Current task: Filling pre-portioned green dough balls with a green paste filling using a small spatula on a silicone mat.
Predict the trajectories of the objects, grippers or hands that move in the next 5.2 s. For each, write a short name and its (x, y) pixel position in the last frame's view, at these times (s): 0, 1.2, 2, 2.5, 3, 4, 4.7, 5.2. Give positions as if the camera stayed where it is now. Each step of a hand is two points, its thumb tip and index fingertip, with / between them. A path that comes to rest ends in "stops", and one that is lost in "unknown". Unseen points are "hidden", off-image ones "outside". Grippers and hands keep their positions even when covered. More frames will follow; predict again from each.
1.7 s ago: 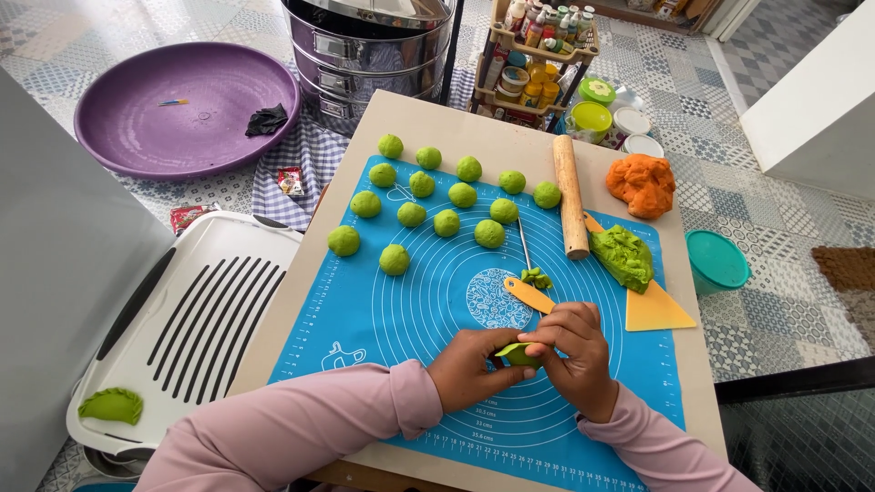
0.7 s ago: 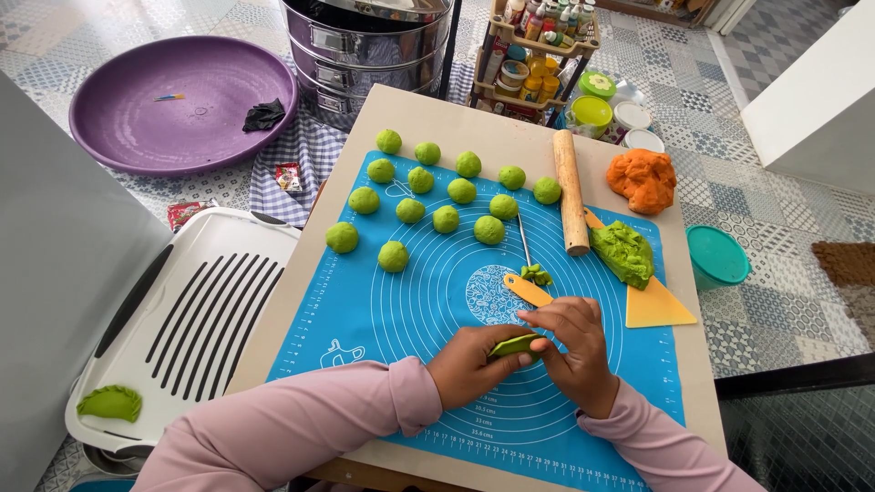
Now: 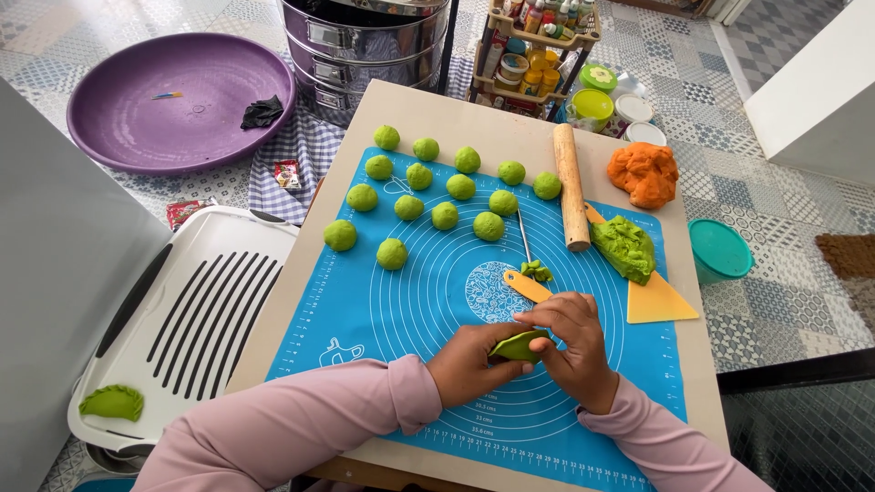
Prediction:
green dough dumpling: (518, 347) (516, 352) (516, 352) (519, 358) (533, 350) (528, 369) (527, 359) (518, 356)
left hand: (530, 369)/(540, 336) (532, 371)/(540, 344) (533, 370)/(539, 349) (535, 381)/(536, 353) (533, 381)/(535, 362) (537, 386)/(534, 371) (537, 378)/(542, 346) (533, 372)/(539, 331)
right hand: (533, 344)/(518, 319) (526, 336)/(522, 332) (527, 338)/(526, 332) (519, 345)/(518, 340) (519, 359)/(510, 328) (521, 360)/(520, 352) (526, 350)/(529, 344) (520, 353)/(521, 341)

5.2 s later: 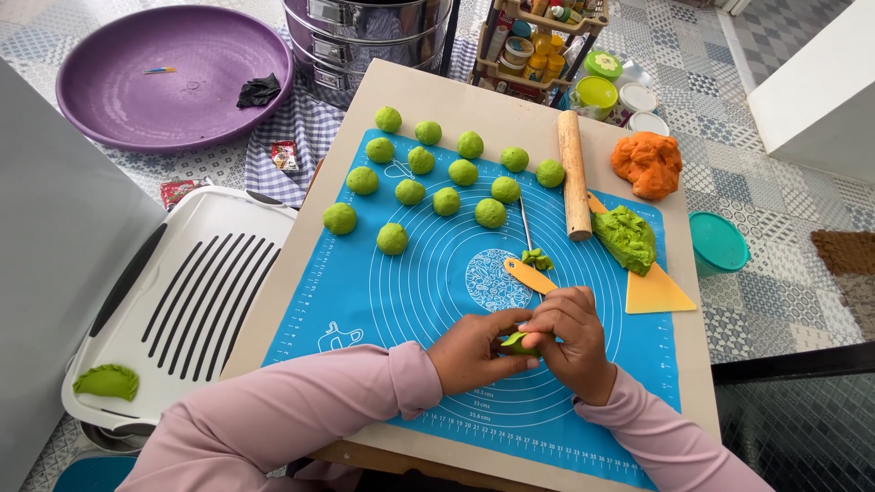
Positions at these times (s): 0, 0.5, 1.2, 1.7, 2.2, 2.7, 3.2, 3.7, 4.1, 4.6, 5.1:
green dough dumpling: (520, 344) (519, 336) (516, 334) (520, 331) (522, 334) (520, 337) (520, 327) (521, 327) (519, 322) (517, 321) (520, 328)
left hand: (534, 361)/(541, 320) (531, 356)/(540, 327) (533, 352)/(538, 328) (531, 347)/(535, 327) (533, 346)/(538, 323) (535, 348)/(540, 329) (533, 341)/(538, 322) (531, 343)/(536, 321) (527, 336)/(534, 311) (526, 334)/(532, 298) (531, 344)/(539, 317)
right hand: (522, 341)/(523, 330) (530, 336)/(529, 319) (532, 331)/(532, 319) (544, 331)/(526, 303) (545, 319)/(537, 320) (534, 326)/(528, 317) (549, 322)/(527, 304) (557, 323)/(527, 300) (560, 319)/(522, 280) (552, 309)/(521, 283) (551, 315)/(512, 288)

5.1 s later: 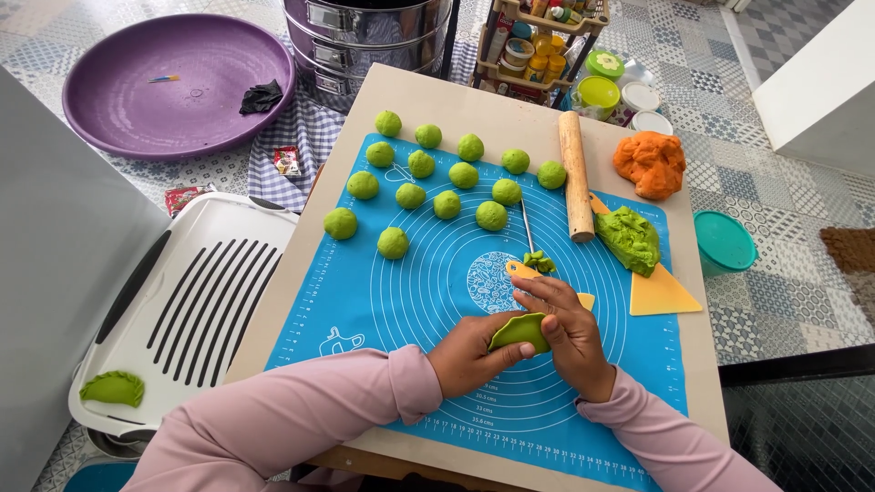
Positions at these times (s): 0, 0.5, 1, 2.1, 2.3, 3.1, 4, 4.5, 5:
green dough dumpling: (521, 332) (522, 327) (521, 330) (525, 324) (526, 326) (520, 322) (523, 323) (530, 318) (538, 310)
left hand: (532, 349)/(540, 321) (531, 352)/(535, 314) (533, 348)/(538, 315) (517, 322)/(530, 295) (510, 319)/(531, 299) (503, 309)/(513, 273) (507, 311)/(526, 290) (507, 308)/(524, 299) (517, 315)/(522, 284)
right hand: (552, 318)/(512, 292) (563, 328)/(521, 274) (563, 319)/(524, 276) (558, 321)/(520, 277) (558, 323)/(520, 274) (513, 345)/(514, 286) (504, 342)/(510, 307) (513, 336)/(521, 305) (528, 330)/(535, 305)

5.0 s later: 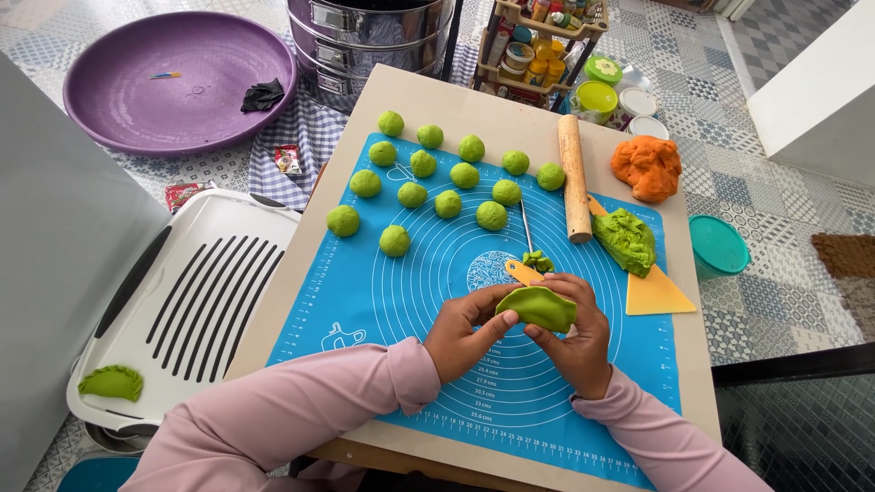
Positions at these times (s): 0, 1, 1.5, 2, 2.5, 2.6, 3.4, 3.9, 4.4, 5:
left hand: (517, 311)/(522, 282) (513, 311)/(509, 303) (514, 315)/(511, 303) (503, 302)/(505, 307) (503, 299)/(505, 301) (501, 299)/(503, 303) (500, 298)/(503, 301) (505, 299)/(507, 298) (509, 302)/(517, 275) (515, 307)/(515, 264)
right hand: (527, 326)/(534, 303) (539, 322)/(547, 299) (540, 322)/(549, 299) (531, 321)/(542, 296) (524, 323)/(534, 304) (525, 324)/(535, 303) (521, 325)/(531, 306) (517, 326)/(525, 304) (512, 326)/(520, 303) (509, 330)/(516, 304)

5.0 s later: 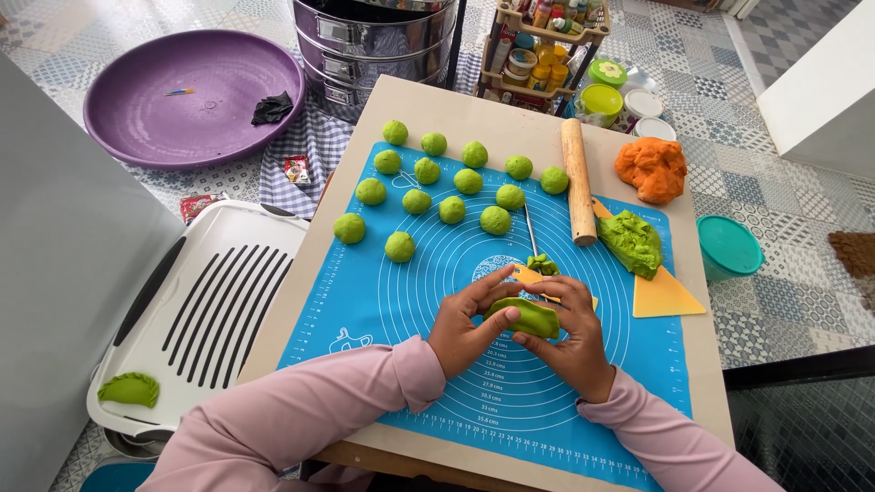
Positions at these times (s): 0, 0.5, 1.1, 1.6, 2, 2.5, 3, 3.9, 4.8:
left hand: (518, 310)/(517, 268) (514, 304)/(526, 303) (517, 306)/(524, 304) (532, 333)/(508, 257) (529, 322)/(539, 307) (528, 323)/(537, 308) (527, 317)/(535, 299) (529, 321)/(535, 304) (530, 330)/(534, 306)
right hand: (514, 334)/(520, 308) (510, 337)/(516, 310) (505, 339)/(511, 310) (515, 333)/(518, 301) (528, 353)/(529, 278) (557, 318)/(525, 277) (550, 328)/(537, 259) (552, 325)/(533, 263) (544, 308)/(541, 303)

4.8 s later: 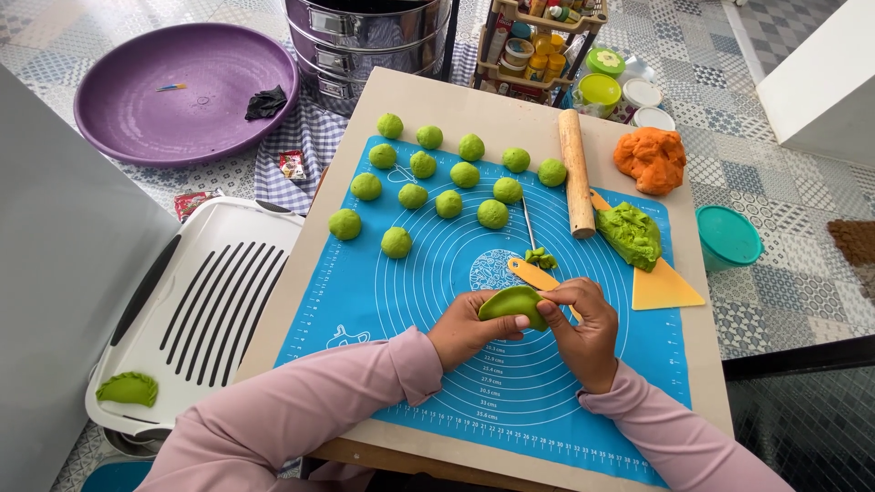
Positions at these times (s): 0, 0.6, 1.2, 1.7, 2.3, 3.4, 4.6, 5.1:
green dough dumpling: (515, 306) (518, 310) (523, 315) (523, 324) stops
left hand: (529, 325)/(533, 301) (528, 333)/(527, 303) (530, 336)/(527, 308) (534, 344)/(536, 308) (538, 345)/(542, 315) (540, 359)/(542, 323) (540, 352)/(543, 322) (536, 344)/(537, 313)
right hand: (543, 303)/(540, 298) (547, 310)/(540, 288) (563, 311)/(540, 299) (550, 308)/(541, 307) (547, 313)/(533, 311) (546, 315)/(520, 309) (540, 300)/(522, 309) (539, 295)/(531, 293)

